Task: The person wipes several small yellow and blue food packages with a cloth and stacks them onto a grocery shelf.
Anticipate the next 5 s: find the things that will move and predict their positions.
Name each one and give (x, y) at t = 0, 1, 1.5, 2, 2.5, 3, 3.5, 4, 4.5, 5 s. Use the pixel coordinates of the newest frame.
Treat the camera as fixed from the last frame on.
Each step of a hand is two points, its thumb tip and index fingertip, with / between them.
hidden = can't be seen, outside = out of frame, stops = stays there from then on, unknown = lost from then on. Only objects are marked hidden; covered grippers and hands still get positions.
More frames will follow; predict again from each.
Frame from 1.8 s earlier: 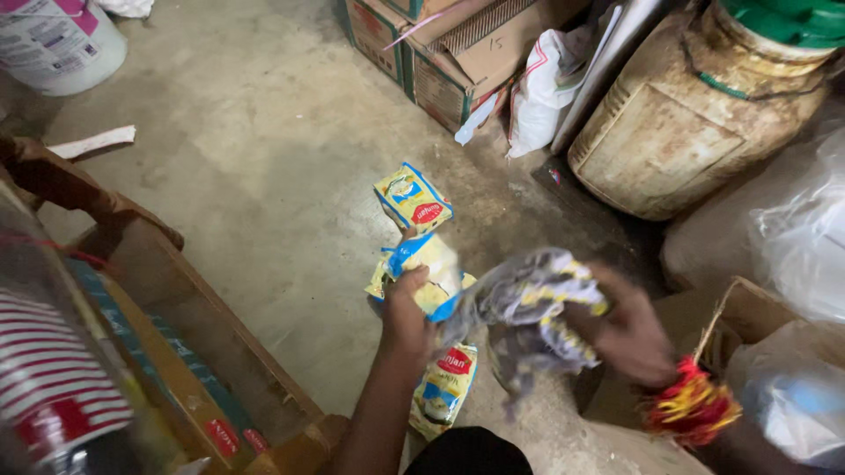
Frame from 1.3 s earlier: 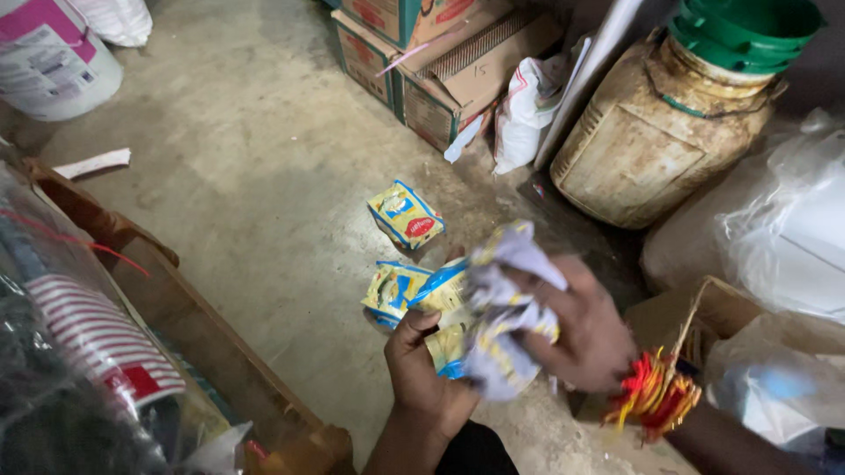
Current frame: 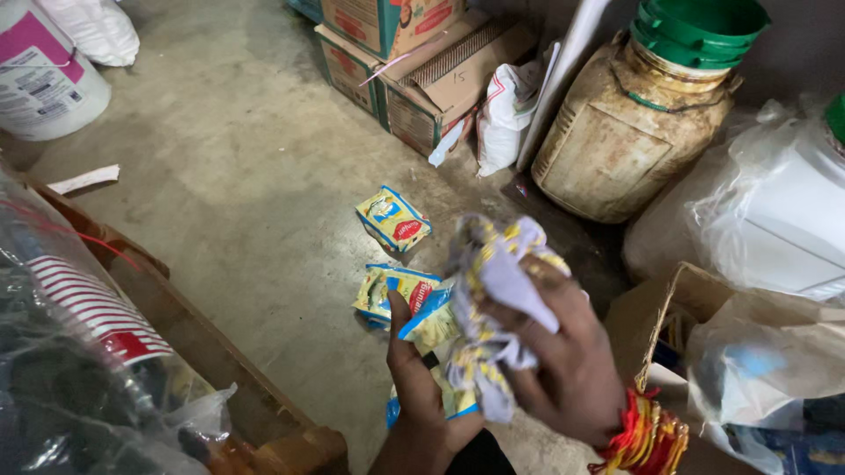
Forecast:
purple and yellow patterned cloth: (499, 306) (501, 318) (490, 310) (500, 285) (543, 285) (536, 281) (555, 264) (486, 280) (553, 291) (510, 318)
yellow and blue Gunjan packet: (436, 354) (443, 333) (450, 349) (480, 364) (506, 360) (493, 320) (478, 309) (471, 360) (468, 319) (471, 325)
left hand: (389, 295)/(476, 273) (436, 298)/(489, 283) (444, 301)/(486, 286) (445, 305)/(484, 293) (481, 326)/(484, 273) (470, 311)/(409, 267) (440, 292)/(460, 273) (435, 299)/(452, 279) (397, 294)/(461, 270) (392, 294)/(464, 270)
right hand: (519, 358)/(494, 305) (538, 333)/(514, 278) (504, 361)/(477, 314) (516, 331)/(498, 290) (588, 261)/(565, 237) (528, 307)/(503, 274) (550, 299)/(558, 258) (498, 353)/(469, 294) (570, 325)/(554, 274) (541, 369)/(512, 342)

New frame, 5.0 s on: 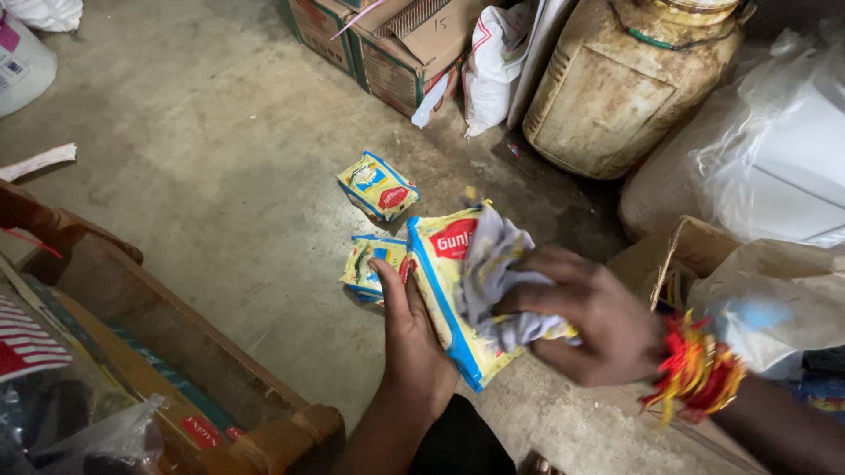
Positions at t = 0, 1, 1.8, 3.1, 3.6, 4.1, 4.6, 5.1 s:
purple and yellow patterned cloth: (502, 284) (461, 295) (461, 294) (536, 297) (476, 255) (471, 248) (501, 281) (518, 370)
yellow and blue Gunjan packet: (459, 293) (452, 251) (447, 264) (455, 272) (444, 286) (451, 304) (435, 276) (432, 271)
left hand: (369, 265)/(450, 233) (358, 272)/(452, 239) (359, 272)/(441, 238) (454, 275)/(432, 252) (441, 295)/(420, 247) (404, 279)/(425, 246) (387, 283)/(407, 232) (391, 287)/(389, 230)
right hand: (538, 337)/(505, 310) (488, 353)/(458, 280) (482, 344)/(455, 274) (529, 286)/(522, 246) (489, 311)/(462, 242) (493, 309)/(462, 230) (493, 319)/(470, 263) (509, 359)/(484, 293)

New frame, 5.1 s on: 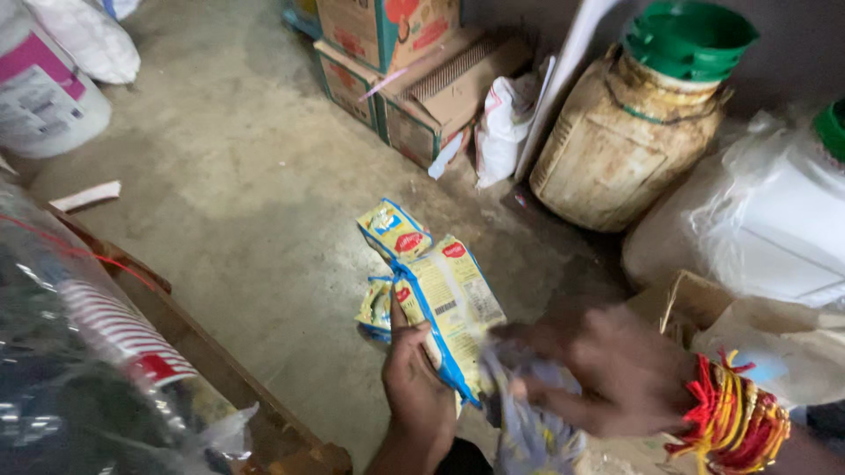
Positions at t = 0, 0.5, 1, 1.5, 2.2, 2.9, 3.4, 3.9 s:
yellow and blue Gunjan packet: (452, 314) (602, 12) hidden hidden hidden hidden hidden hidden
left hand: (415, 328)/(413, 274) (546, 62)/(514, 8) unknown
right hand: (522, 400)/(500, 337) (637, 153)/outside unknown

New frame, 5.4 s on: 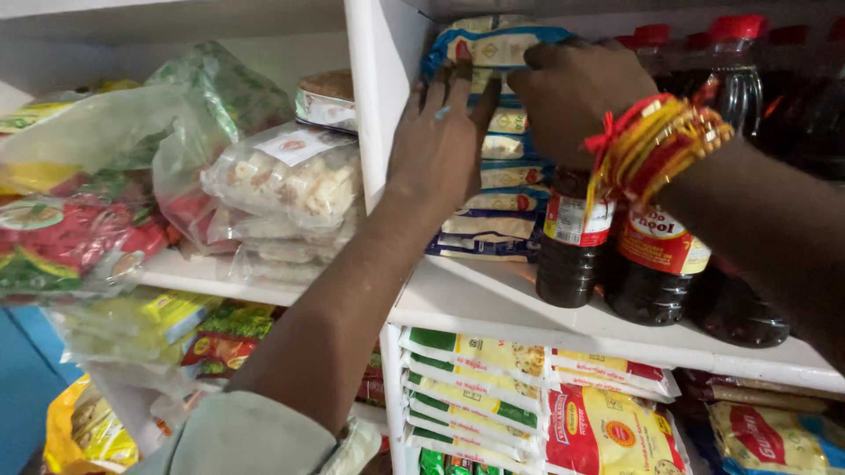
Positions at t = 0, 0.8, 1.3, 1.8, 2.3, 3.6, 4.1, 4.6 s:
left hand: (464, 159)/(493, 77) outside outside outside outside outside outside outside
right hand: (561, 124)/(551, 93) outside outside outside outside outside outside outside

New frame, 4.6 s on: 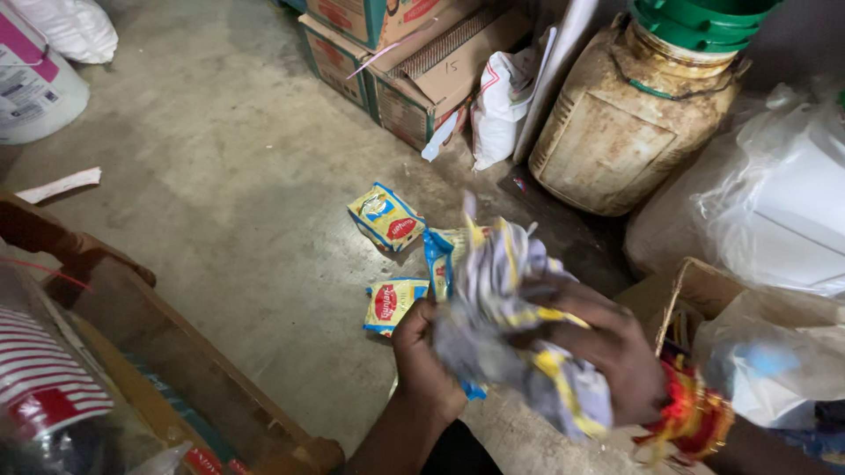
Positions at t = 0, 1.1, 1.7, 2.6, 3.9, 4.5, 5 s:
purple and yellow patterned cloth: (508, 317) (477, 327) (556, 313) (572, 302) (621, 227) (537, 266) (489, 302)
yellow and blue Gunjan packet: (452, 284) (446, 262) (463, 254) (477, 311) (483, 305) (478, 320) (481, 322)
left hand: (433, 297)/(469, 277) (402, 296)/(456, 270) (401, 288)/(437, 266) (412, 283)/(484, 268) (392, 280)/(487, 267) (404, 280)/(483, 271) (420, 287)/(478, 273)
right hand: (548, 382)/(524, 320) (507, 401)/(480, 318) (571, 339)/(571, 278) (564, 343)/(578, 261) (617, 243)/(606, 220) (550, 270)/(538, 213) (509, 349)/(494, 273)

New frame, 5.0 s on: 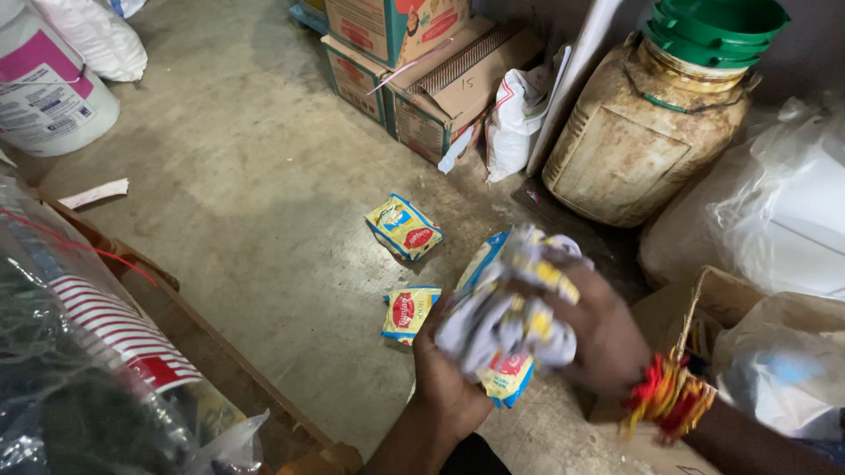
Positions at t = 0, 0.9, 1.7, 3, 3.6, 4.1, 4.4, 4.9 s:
purple and yellow patterned cloth: (512, 306) (534, 278) (646, 298) hidden hidden hidden hidden hidden
yellow and blue Gunjan packet: (499, 330) (503, 333) (621, 88) hidden hidden hidden hidden hidden
left hand: (443, 292)/(499, 279) (453, 298)/(500, 284) (522, 106)/(589, 60) unknown
right hand: (530, 353)/(516, 279) (558, 324)/(550, 260) (718, 108)/(652, 98) unknown

